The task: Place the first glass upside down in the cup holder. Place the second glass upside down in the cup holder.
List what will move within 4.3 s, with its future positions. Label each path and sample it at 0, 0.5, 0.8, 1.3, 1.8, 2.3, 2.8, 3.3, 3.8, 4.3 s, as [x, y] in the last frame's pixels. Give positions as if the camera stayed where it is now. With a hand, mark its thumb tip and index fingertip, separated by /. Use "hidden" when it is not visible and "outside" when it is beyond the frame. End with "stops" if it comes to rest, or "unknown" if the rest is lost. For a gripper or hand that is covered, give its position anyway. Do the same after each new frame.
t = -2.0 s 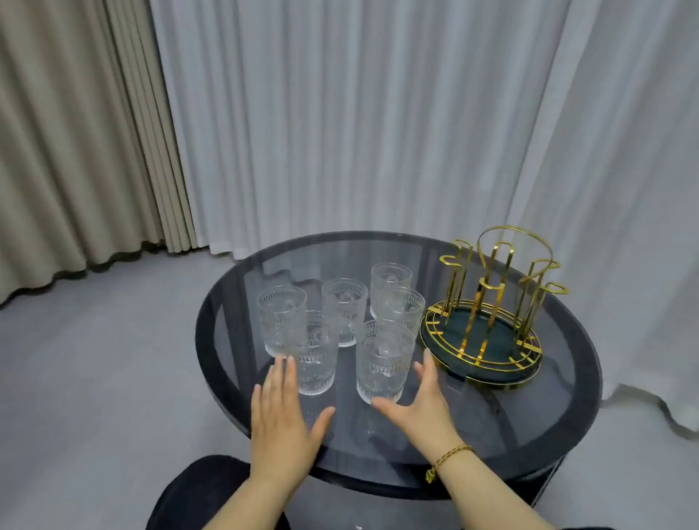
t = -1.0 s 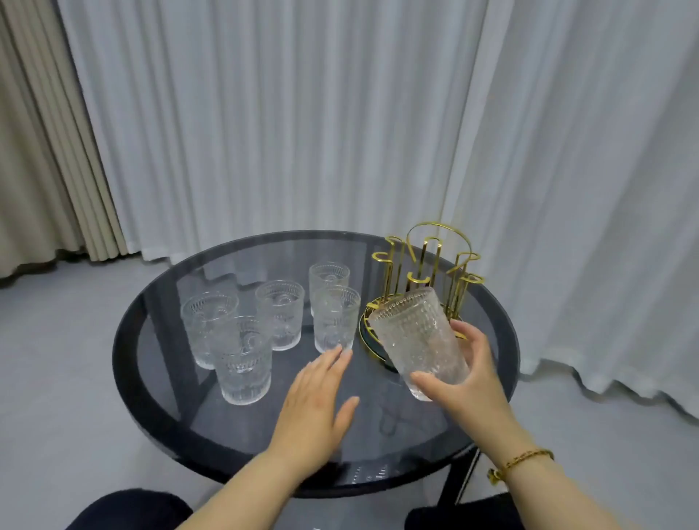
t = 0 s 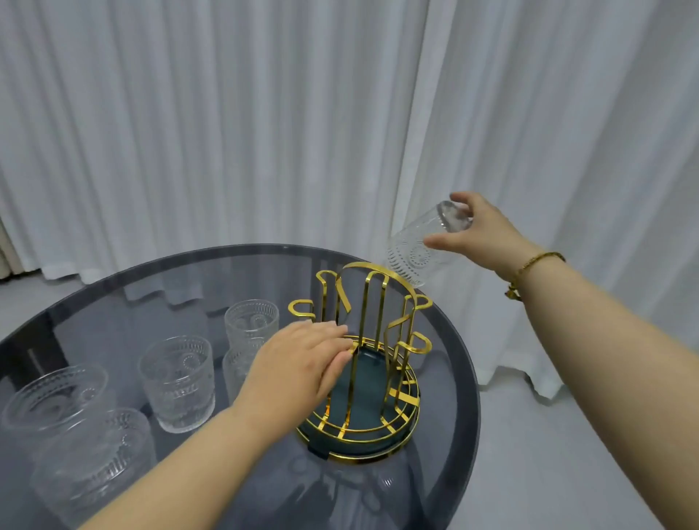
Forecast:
clear ribbed glass tumbler: [426, 244] [380, 284] [376, 304] stops
clear ribbed glass tumbler: [96, 470] [96, 470] [96, 470] [96, 470] [96, 470] [96, 470] [111, 470] [135, 477] [420, 436] [517, 288]
left hand: [355, 343]/[350, 353] [355, 356]/[355, 343] [356, 362]/[356, 340] [356, 362]/[355, 334] [265, 488]/[265, 435] outside outside/[33, 509] outside/[34, 513] [293, 402]/[280, 340] [375, 396]/[364, 324]
right hand: [420, 237]/[446, 193] [369, 283]/[374, 240] [364, 302]/[364, 261] [363, 302]/[362, 257] [389, 277]/[392, 260] [165, 497]/[179, 454] outside/[160, 418] outside/[154, 438] [407, 529]/[438, 421] [520, 279]/[543, 246]

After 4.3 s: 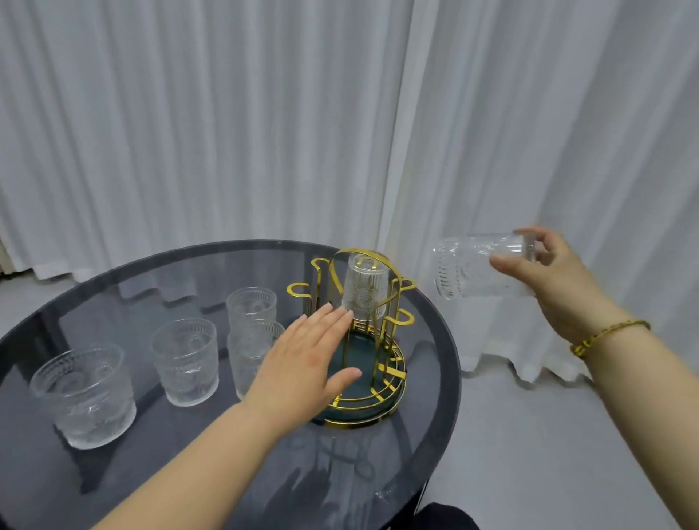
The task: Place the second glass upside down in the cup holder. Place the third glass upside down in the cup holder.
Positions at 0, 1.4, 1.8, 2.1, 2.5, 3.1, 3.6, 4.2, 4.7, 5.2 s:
clear ribbed glass tumbler: [483, 266] [402, 311] [394, 298] stops
clear ribbed glass tumbler: [255, 357] [255, 357] [255, 357] [255, 357] [255, 357] [249, 356] [316, 386] [434, 316] [404, 316] [392, 345]
left hand: [363, 359]/[353, 299] [345, 383]/[341, 321] [327, 382]/[317, 324] [229, 438]/[221, 439] [214, 464]/[206, 419] [214, 459]/[207, 420] [254, 445]/[259, 398] [308, 411]/[313, 373] stops
right hand: [484, 257]/[504, 229] [387, 307]/[382, 266] [419, 264]/[424, 233] [315, 346]/[307, 336] [220, 391]/[291, 339] [229, 380]/[278, 347] [293, 431]/[338, 362] [442, 323]/[459, 270] [395, 311]/[407, 258] [378, 335]/[382, 290]

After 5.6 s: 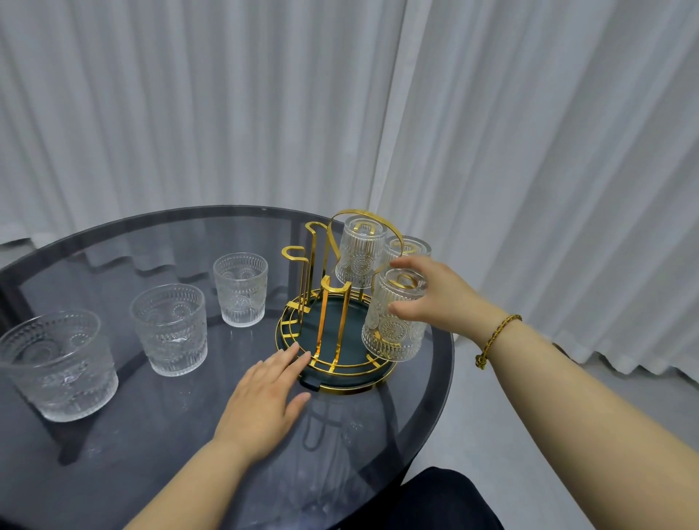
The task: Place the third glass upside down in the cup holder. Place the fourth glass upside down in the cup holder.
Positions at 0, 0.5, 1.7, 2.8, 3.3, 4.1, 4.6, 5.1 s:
clear ribbed glass tumbler: [396, 314] [375, 321] stops
clear ribbed glass tumbler: [170, 330] [170, 330] [174, 332] [359, 265] [333, 286] [325, 316] stops
left hand: [310, 382]/[310, 339] [260, 399]/[261, 366] [144, 437]/[147, 409] [280, 356]/[295, 323] [275, 355]/[296, 326] [273, 357]/[296, 326] [246, 364]/[253, 329] [34, 459]/[9, 424]
right hand: [384, 304]/[383, 258] [373, 286]/[374, 271] [152, 368]/[194, 325] [364, 281]/[367, 201] [320, 285]/[320, 222] [313, 310]/[310, 252] [304, 287]/[303, 238] [99, 406]/[125, 342]

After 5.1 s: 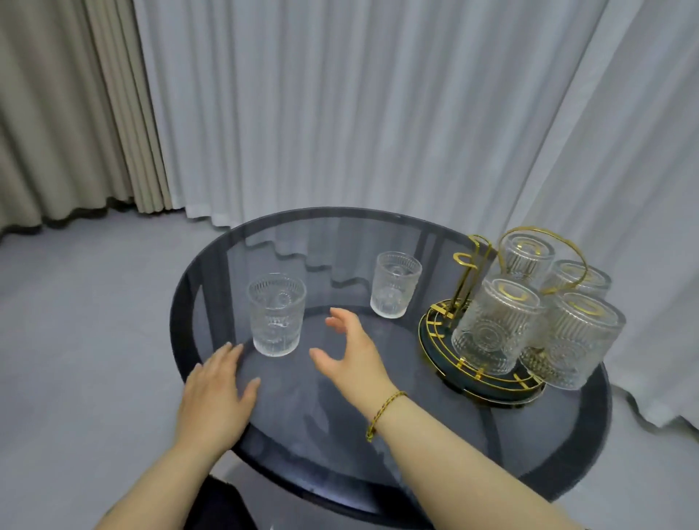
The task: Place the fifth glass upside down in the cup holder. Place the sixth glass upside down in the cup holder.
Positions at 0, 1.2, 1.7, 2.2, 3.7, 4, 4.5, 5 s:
clear ribbed glass tumbler: [275, 314] [401, 234] [499, 219] [470, 247] [453, 285] stops
left hand: [254, 376]/[241, 346] [344, 364]/[354, 337] [417, 375]/[432, 342] [424, 374]/[441, 349] [393, 358]/[401, 334] [307, 339]/[305, 319] stops
right hand: [307, 350]/[324, 306] [395, 262]/[424, 222] [498, 217]/[509, 161] [465, 240]/[468, 194] [428, 236]/[431, 198] [352, 302]/[363, 282] [360, 291]/[419, 278] [362, 287]/[406, 274]

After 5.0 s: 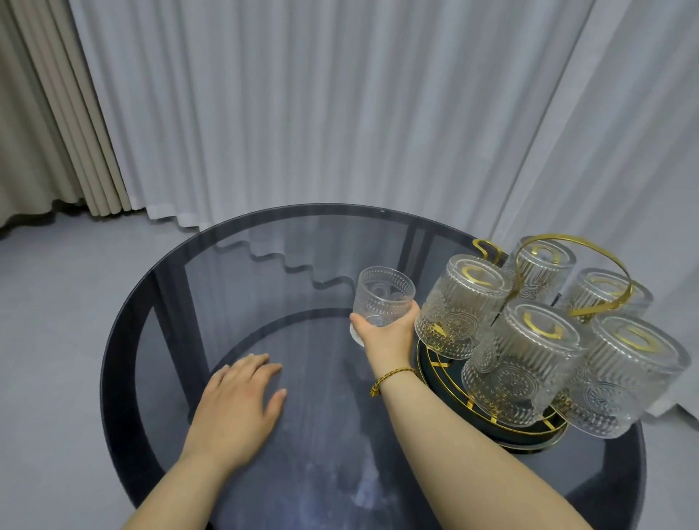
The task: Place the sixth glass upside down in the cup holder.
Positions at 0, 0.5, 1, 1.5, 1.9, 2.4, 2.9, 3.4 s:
clear ribbed glass tumbler: [381, 305] [374, 299] [418, 298] [447, 209] [507, 190] [499, 244] [497, 257] [502, 259]
left hand: [285, 378]/[281, 350] [339, 344]/[302, 295] [395, 319]/[377, 288] [429, 208]/[399, 157] [498, 194]/[489, 136] [499, 252]/[499, 207] [487, 270]/[496, 235] [489, 266]/[499, 244]
right hand: [349, 310]/[401, 289] [334, 310]/[366, 284] [404, 325]/[413, 291] [598, 249]/[572, 230] [598, 248]/[571, 225] [591, 249]/[570, 223] [585, 253]/[565, 229] [586, 252]/[565, 229]

